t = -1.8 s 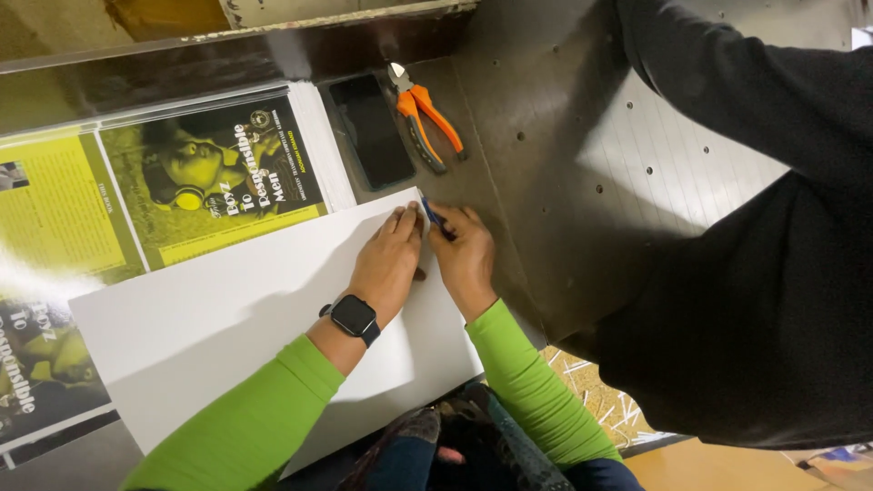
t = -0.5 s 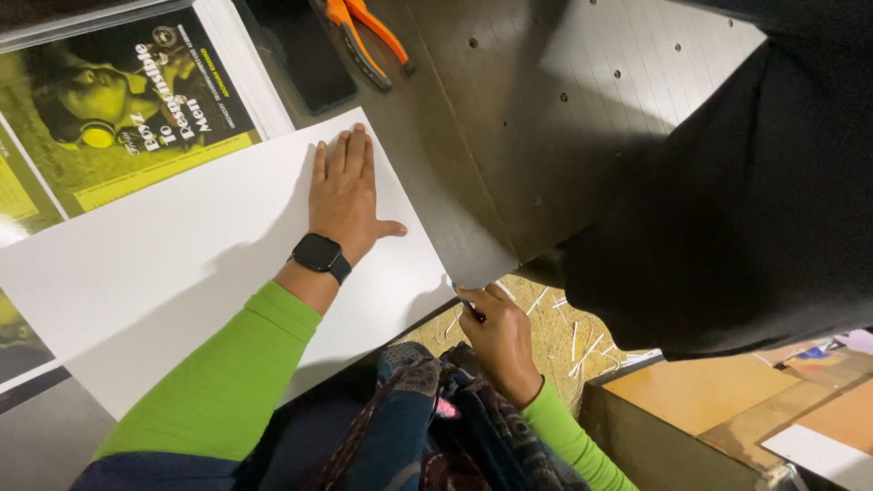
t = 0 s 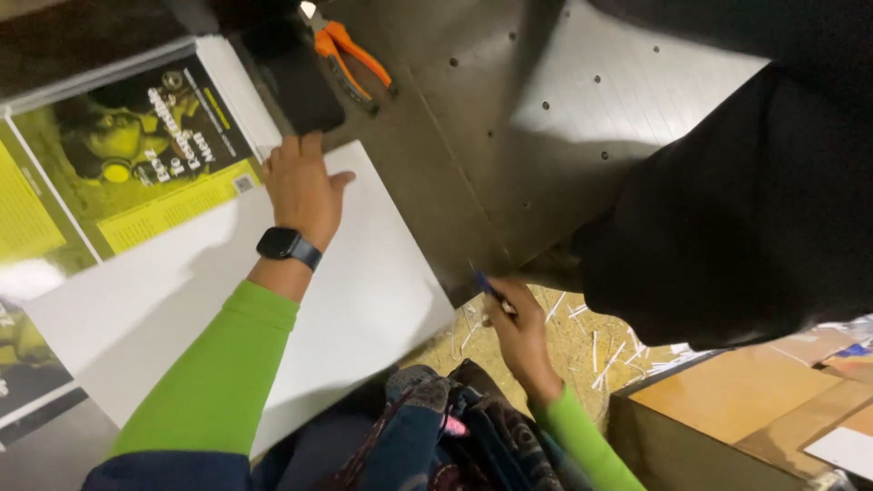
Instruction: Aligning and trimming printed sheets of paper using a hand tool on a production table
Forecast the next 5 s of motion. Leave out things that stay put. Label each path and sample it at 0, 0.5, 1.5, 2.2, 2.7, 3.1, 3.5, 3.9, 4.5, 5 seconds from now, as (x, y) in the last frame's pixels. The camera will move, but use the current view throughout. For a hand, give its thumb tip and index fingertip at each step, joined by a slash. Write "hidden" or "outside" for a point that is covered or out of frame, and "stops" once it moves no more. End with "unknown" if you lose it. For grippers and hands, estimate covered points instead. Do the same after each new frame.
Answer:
blue craft knife: (487, 286) (457, 179) (539, 307) (430, 271) (487, 279) (468, 251) (438, 210) (412, 184) (419, 262) (357, 321)
printed book cover sheet with white back: (239, 307) (272, 314) (113, 63) (260, 274) (253, 255) (253, 252) (254, 263) (255, 274) (283, 396) (217, 465)
left hand: (352, 178)/(323, 146) (393, 168)/(382, 173) outside (292, 304)/(295, 267) (370, 220)/(372, 160) (374, 223)/(375, 160) (119, 252)/(38, 230) (159, 314)/(121, 303) (235, 437)/(189, 418) (198, 445)/(110, 443)
right hand: (483, 300)/(482, 282) (428, 189)/(431, 186) (525, 306)/(528, 293) (416, 289)/(414, 256) (467, 285)/(468, 271) (454, 259)/(458, 236) (418, 229)/(430, 196) (381, 212)/(399, 193) (400, 296)/(409, 278) (338, 339)/(331, 309)

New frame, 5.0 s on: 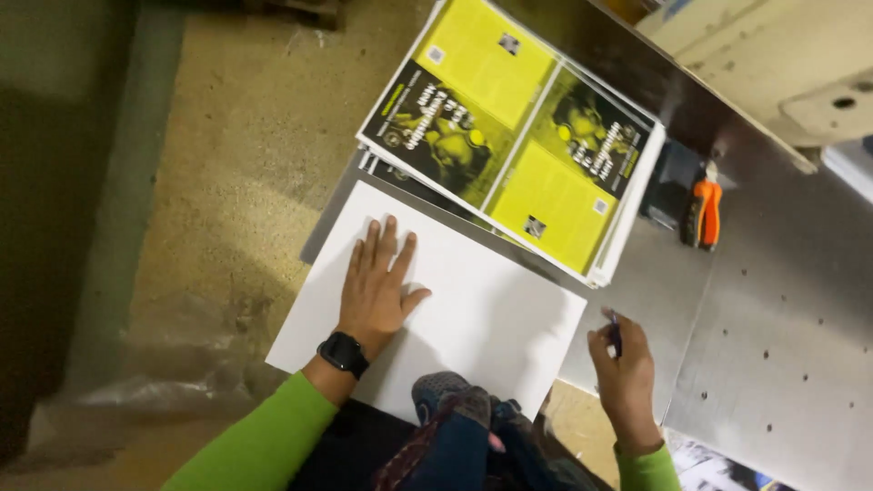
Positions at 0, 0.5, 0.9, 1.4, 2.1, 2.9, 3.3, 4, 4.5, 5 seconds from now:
blue craft knife: (615, 337) (392, 207) (387, 202) (393, 205) (390, 202) (419, 220) (466, 243) (516, 269) (563, 293) (608, 317)
printed book cover sheet with white back: (430, 311) (407, 303) (408, 302) (410, 304) (408, 301) (409, 304) (412, 306) (421, 301) (421, 293) (426, 289)
left hand: (429, 287)/(413, 230) (426, 303)/(410, 243) (426, 304)/(409, 242) (426, 303)/(411, 243) (408, 282)/(378, 214) (408, 280)/(380, 218) (407, 278)/(392, 217) (458, 311)/(449, 252) (459, 312)/(475, 264) (459, 307)/(474, 261)
right hand: (588, 333)/(597, 312) (392, 214)/(382, 199) (385, 206)/(374, 193) (393, 214)/(384, 205) (390, 210)/(383, 201) (413, 227)/(408, 218) (460, 247)/(451, 238) (512, 273)/(503, 266) (559, 292)/(549, 288) (600, 314)/(592, 311)

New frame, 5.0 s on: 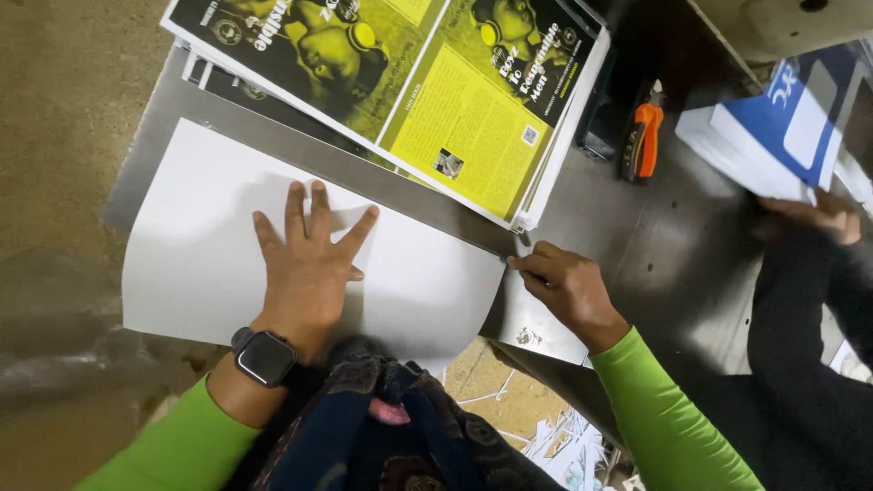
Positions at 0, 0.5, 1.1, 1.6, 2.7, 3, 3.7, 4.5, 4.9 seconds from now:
blue craft knife: (529, 273) (552, 284) (429, 240) (315, 176) (539, 404) (523, 404) (430, 354) (517, 467) (472, 360)
printed book cover sheet with white back: (311, 254) (304, 260) (341, 303) (355, 380) (426, 406) (412, 360) (347, 31) (533, 5) (499, 223)
left hand: (356, 273)/(373, 214) (352, 272)/(366, 212) (193, 272)/(149, 242) (207, 311)/(210, 291) (365, 199)/(160, 337) unknown
right hand: (520, 270)/(512, 267) (541, 282)/(531, 274) (411, 255)/(411, 225) (257, 224)/(263, 184) (534, 422)/(542, 395) (507, 395)/(513, 378) (406, 338)/(404, 323) (504, 443)/(537, 423) (488, 346)/(468, 337)

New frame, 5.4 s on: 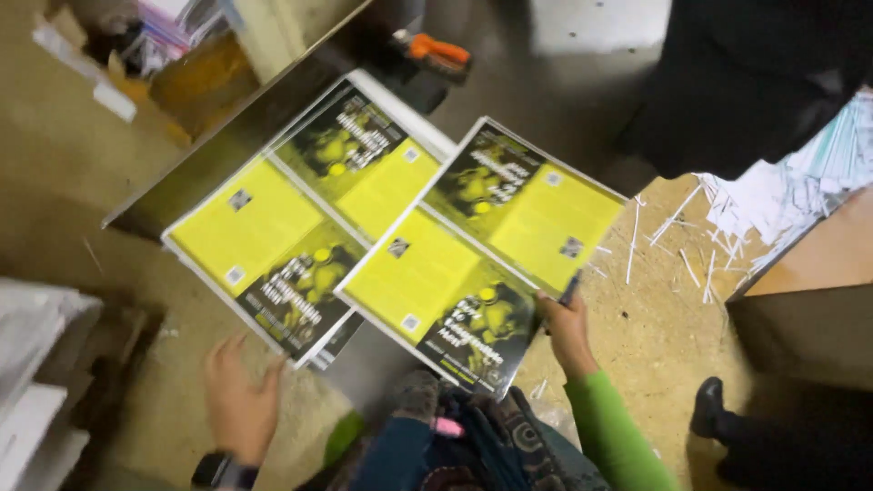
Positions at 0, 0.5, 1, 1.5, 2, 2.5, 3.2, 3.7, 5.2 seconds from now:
blue craft knife: (567, 293) (638, 403) (625, 409) (508, 305) (421, 240) (484, 328) (450, 254) (481, 281) (525, 313)
printed book cover sheet with white back: (484, 259) (574, 319) (559, 323) (417, 268) (366, 226) hidden hidden hidden hidden
printed book cover sheet with white back: (314, 218) (314, 218) (314, 218) (332, 95) (314, 164) (314, 209) (329, 235) (350, 234) (352, 228)
stack of yellow and black printed sheets: (316, 220) (316, 220) (316, 220) (334, 100) (319, 167) (329, 205) stops
left hand: (289, 357)/(255, 332) (356, 309)/(373, 266) (364, 298)/(380, 288) (234, 191)/(265, 162) (286, 237)/(315, 217) (349, 305)/(361, 272) (342, 339)/(346, 316) (227, 304)/(180, 254) (211, 239)/(202, 239)
right hand: (540, 293)/(543, 282) (601, 370)/(613, 390) (589, 381)/(598, 395) (467, 296)/(476, 298) (389, 242)/(403, 241) (456, 323)/(459, 317) (418, 252)/(422, 257) (440, 273)/(448, 273) (498, 301)/(499, 302)

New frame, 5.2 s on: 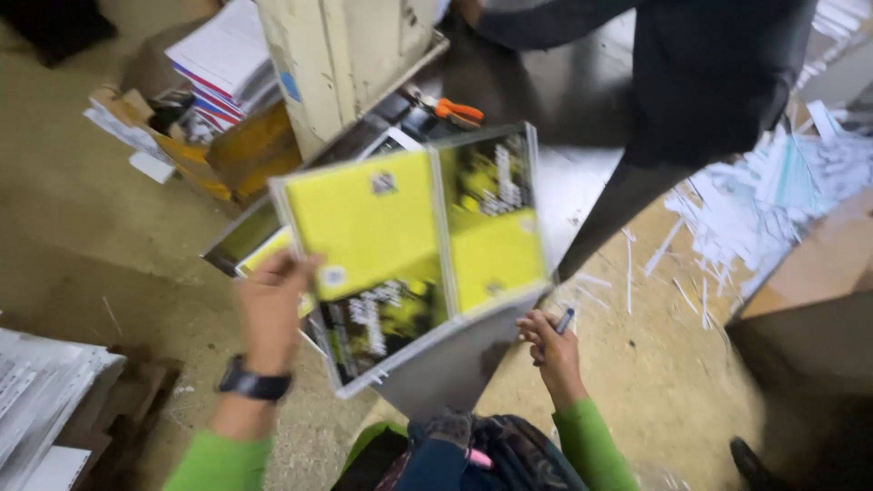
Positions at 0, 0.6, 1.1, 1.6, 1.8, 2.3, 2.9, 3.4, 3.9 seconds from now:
blue craft knife: (562, 325) (616, 266) (665, 213) (552, 210) (542, 215) (541, 224) (437, 382) (434, 387) (440, 372)
printed book cover sheet with white back: (416, 252) (457, 241) (520, 304) (495, 334) (492, 337) (506, 348) (501, 364) stops
left hand: (323, 255)/(314, 256) (565, 370)/(566, 355) (419, 315)/(402, 312) (437, 400)/(425, 404) (451, 413)/(441, 422) (480, 377)/(447, 382) (485, 372)/(441, 396) stops
right hand: (537, 315)/(537, 317) (550, 299)/(564, 274) (615, 242)/(622, 218) (538, 234)/(543, 224) (535, 245)/(539, 230) (543, 250)/(541, 235) (441, 390)/(428, 396) (437, 390)/(426, 399) (448, 372)/(437, 380)

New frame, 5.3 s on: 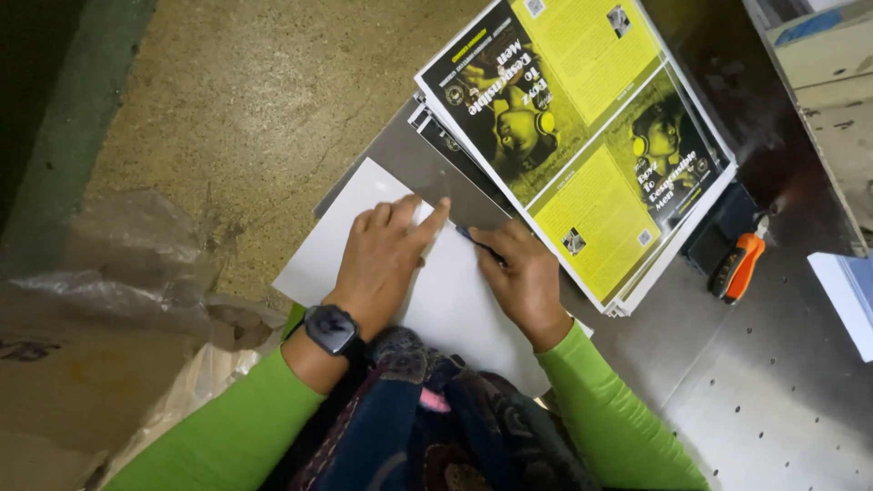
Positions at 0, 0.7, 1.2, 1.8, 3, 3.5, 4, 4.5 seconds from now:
blue craft knife: (479, 243) (478, 241) (486, 248) (546, 291) (623, 358) (487, 244) (439, 209) (447, 197)
printed book cover sheet with white back: (427, 289) (431, 291) (426, 289) (432, 280) (434, 284) (437, 304) (418, 299) (438, 315)
left hand: (416, 260)/(444, 207) (418, 263)/(434, 225) (422, 263)/(432, 223) (471, 294)/(481, 265) (488, 312)/(521, 294) (455, 301)/(416, 247) (446, 301)/(395, 246) (446, 294)/(404, 211)
right hand: (478, 249)/(471, 236) (472, 243)/(466, 234) (483, 252)/(478, 244) (551, 296)/(545, 290) (623, 362)/(619, 354) (475, 260)/(479, 233) (437, 230)/(445, 224) (432, 220)/(432, 204)

